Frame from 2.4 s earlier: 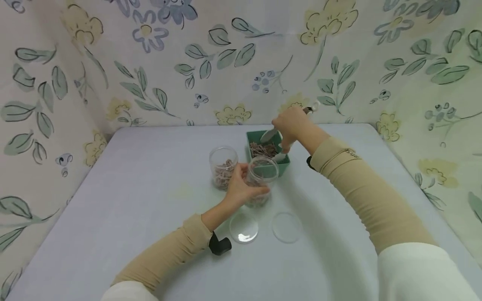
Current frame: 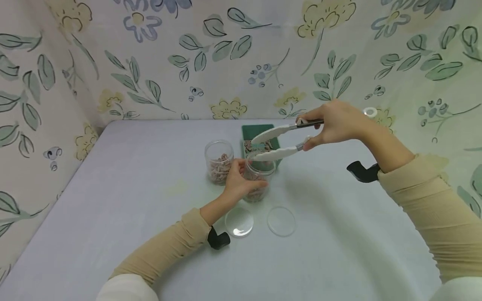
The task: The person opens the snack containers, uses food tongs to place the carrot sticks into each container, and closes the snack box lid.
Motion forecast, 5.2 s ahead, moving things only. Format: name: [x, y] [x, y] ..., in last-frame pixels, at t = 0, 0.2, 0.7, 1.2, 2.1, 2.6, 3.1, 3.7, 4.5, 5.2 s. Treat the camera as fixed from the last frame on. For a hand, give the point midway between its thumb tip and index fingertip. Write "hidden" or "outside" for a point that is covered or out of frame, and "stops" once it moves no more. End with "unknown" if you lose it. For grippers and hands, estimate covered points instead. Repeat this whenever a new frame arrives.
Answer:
white-tipped food tongs: [297, 137] [300, 127] [298, 142] [304, 141] [297, 120] [280, 128] [282, 139] [277, 147] [274, 143] [288, 134]
bunch of brownish snack sticks: hidden hidden hidden hidden hidden hidden hidden hidden [252, 146] [253, 134]
right hand: [301, 134] [304, 126] [301, 141] [307, 139] [299, 118] [276, 131] [285, 137] [279, 147] [272, 142] [291, 137]

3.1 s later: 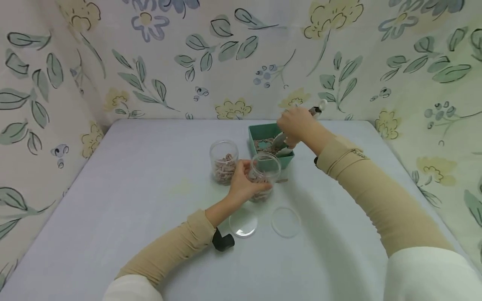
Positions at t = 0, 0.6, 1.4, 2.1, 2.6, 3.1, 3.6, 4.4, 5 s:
white-tipped food tongs: [288, 140] [286, 147] [281, 141] [297, 134] [296, 155] [307, 155] [323, 157] [309, 159] [307, 166]
clear plastic snack jar: [264, 177] [269, 175] [268, 172] [267, 176] [264, 178] [265, 178] [275, 180] [273, 178] [271, 177]
bunch of brownish snack sticks: hidden hidden [256, 147] [258, 134] [256, 147] hidden hidden hidden hidden
right hand: [290, 137] [284, 148] [276, 143] [296, 138] [301, 155] [310, 154] [322, 147] [307, 150] [302, 153]

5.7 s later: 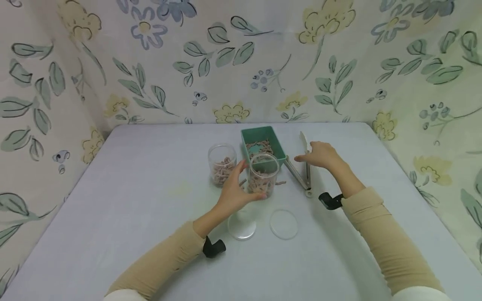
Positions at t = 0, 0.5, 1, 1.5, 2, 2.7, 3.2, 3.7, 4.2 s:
clear plastic snack jar: [222, 165] [222, 165] [223, 166] [222, 166] [228, 182] [234, 212] [235, 189] [241, 204] [236, 183]
clear round lid: [242, 225] [242, 225] [242, 225] [242, 225] [260, 178] [254, 194] [251, 182] [255, 189] [252, 176]
left hand: [253, 178] [205, 166] [222, 165] [225, 167] [229, 184] [242, 210] [236, 191] [245, 204] [238, 186]
right hand: [303, 153] [278, 183] [237, 226] [236, 225] [262, 178] [252, 197] [247, 181] [250, 181] [249, 172]

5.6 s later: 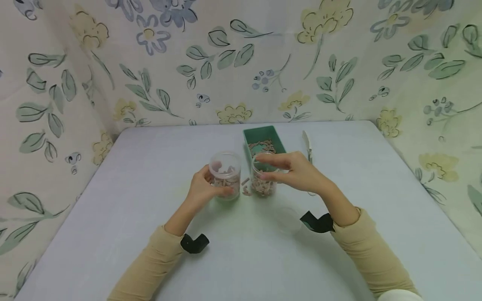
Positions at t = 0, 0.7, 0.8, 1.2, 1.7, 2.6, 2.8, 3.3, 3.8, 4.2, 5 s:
clear plastic snack jar: [264, 176] [264, 176] [264, 176] [264, 176] [264, 176] [264, 174] [265, 174] [272, 182] [274, 195] [273, 197] [270, 188]
clear round lid: [286, 220] [286, 220] [286, 220] [285, 220] [293, 203] [286, 157] [283, 159] [283, 175] [285, 181] [284, 180] [279, 175]
left hand: [226, 177] [226, 179] [226, 179] [226, 178] [218, 158] [262, 177] [265, 176] [272, 187] [274, 195] [274, 196] [269, 187]
right hand: [260, 169] [282, 218] [283, 222] [284, 224] [291, 203] [288, 154] [284, 157] [286, 173] [285, 180] [284, 179] [280, 169]

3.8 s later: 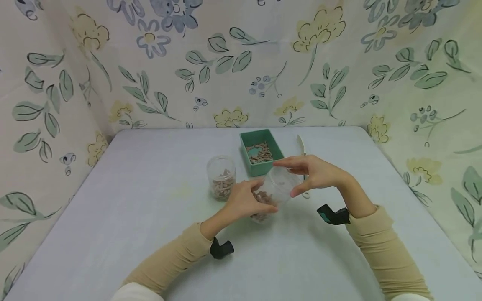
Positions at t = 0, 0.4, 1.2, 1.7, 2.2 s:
clear plastic snack jar: [271, 196] [270, 198] [266, 190] [266, 189] [265, 182]
clear round lid: [282, 181] [282, 181] [276, 176] [276, 175] [275, 169]
left hand: [271, 196] [271, 197] [266, 188] [266, 187] [267, 179]
right hand: [282, 181] [281, 180] [276, 171] [276, 173] [270, 164]

